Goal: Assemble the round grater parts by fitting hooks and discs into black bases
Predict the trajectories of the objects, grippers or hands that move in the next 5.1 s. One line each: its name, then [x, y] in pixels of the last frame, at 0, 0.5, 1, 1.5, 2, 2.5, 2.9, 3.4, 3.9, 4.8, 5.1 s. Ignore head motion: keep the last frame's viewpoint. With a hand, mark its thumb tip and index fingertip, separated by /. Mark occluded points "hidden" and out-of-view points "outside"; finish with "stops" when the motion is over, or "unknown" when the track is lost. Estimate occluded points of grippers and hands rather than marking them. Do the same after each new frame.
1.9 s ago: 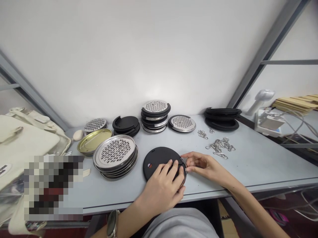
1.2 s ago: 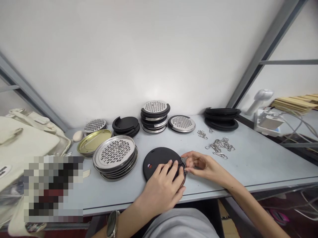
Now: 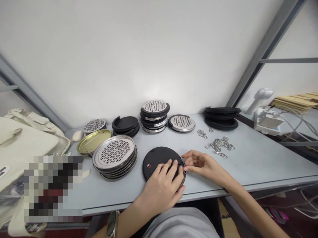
small metal hook: [184, 165] [183, 166] [183, 166] [184, 166] [184, 165] [184, 164] [184, 163] [185, 164] [185, 164] [188, 155] [188, 156]
right hand: [185, 168]/[182, 159] [185, 168]/[182, 159] [185, 169]/[182, 158] [186, 169]/[182, 159] [186, 168]/[183, 158] [186, 168]/[182, 159] [186, 169]/[181, 158] [188, 170]/[181, 158] [188, 170]/[183, 159] [189, 158]/[191, 157] [189, 155]/[189, 155]

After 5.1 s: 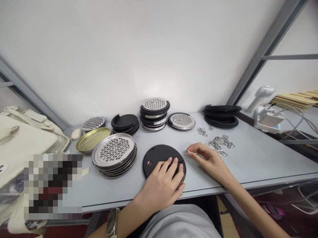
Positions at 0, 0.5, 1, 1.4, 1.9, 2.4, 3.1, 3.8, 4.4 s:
small metal hook: [188, 153] [190, 155] [189, 163] [189, 163] [189, 155] [191, 156] [184, 155] [185, 157] [183, 159]
right hand: [189, 153]/[189, 153] [191, 152]/[190, 154] [190, 152]/[191, 156] [189, 166]/[193, 161] [192, 156]/[193, 158] [192, 153]/[196, 158] [185, 158]/[180, 154] [187, 158]/[186, 155] [187, 159]/[185, 157]

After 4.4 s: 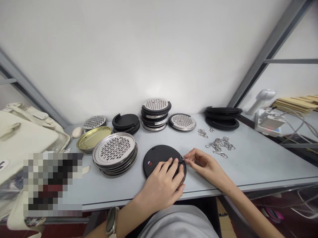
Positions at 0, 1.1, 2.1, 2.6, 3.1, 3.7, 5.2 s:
small metal hook: [184, 159] [183, 157] [182, 157] [187, 166] [187, 166] [185, 164] [184, 158]
right hand: [187, 160]/[186, 158] [182, 156]/[190, 164] [184, 158]/[182, 158] [184, 158]/[185, 157] [186, 155]/[185, 157] [185, 155]/[185, 156] [183, 154]/[183, 155]

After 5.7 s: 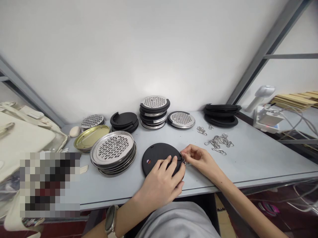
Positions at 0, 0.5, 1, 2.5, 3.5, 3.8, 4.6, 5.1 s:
right hand: [182, 153]/[183, 156] [182, 153]/[183, 156] [182, 153]/[184, 157] [183, 153]/[185, 158] [181, 152]/[189, 160] [181, 153]/[187, 162] [182, 154]/[188, 163] [183, 155]/[186, 165]

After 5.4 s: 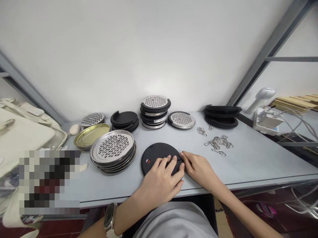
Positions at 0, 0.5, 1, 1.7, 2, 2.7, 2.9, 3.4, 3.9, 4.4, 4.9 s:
small metal hook: [181, 155] [180, 153] [184, 157] [182, 154] [182, 154] [181, 154] [180, 154] [180, 153] [187, 155] [183, 158] [180, 154]
left hand: [182, 181]/[184, 165] [181, 180]/[183, 164] [181, 181]/[183, 164] [181, 181]/[183, 163] [181, 181]/[183, 163] [181, 181]/[183, 164] [181, 181]/[183, 164] [181, 180]/[183, 163] [182, 181]/[180, 159] [181, 181]/[184, 164] [181, 181]/[185, 166]
right hand: [183, 155]/[184, 164] [181, 153]/[187, 161] [183, 152]/[185, 157] [183, 152]/[186, 160] [181, 153]/[184, 159] [181, 151]/[185, 159] [181, 149]/[185, 158] [180, 149]/[186, 159] [190, 147]/[188, 154] [182, 150]/[186, 159] [180, 150]/[186, 159]

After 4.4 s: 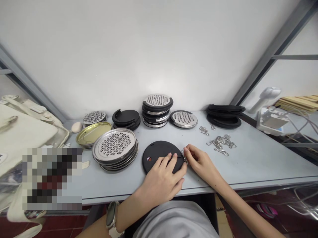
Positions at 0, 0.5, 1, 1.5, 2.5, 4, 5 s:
right hand: [184, 150]/[188, 158] [182, 149]/[188, 158] [182, 150]/[186, 159] [183, 153]/[186, 159] [183, 156]/[192, 163] [184, 156]/[192, 162] [184, 159]/[193, 164]

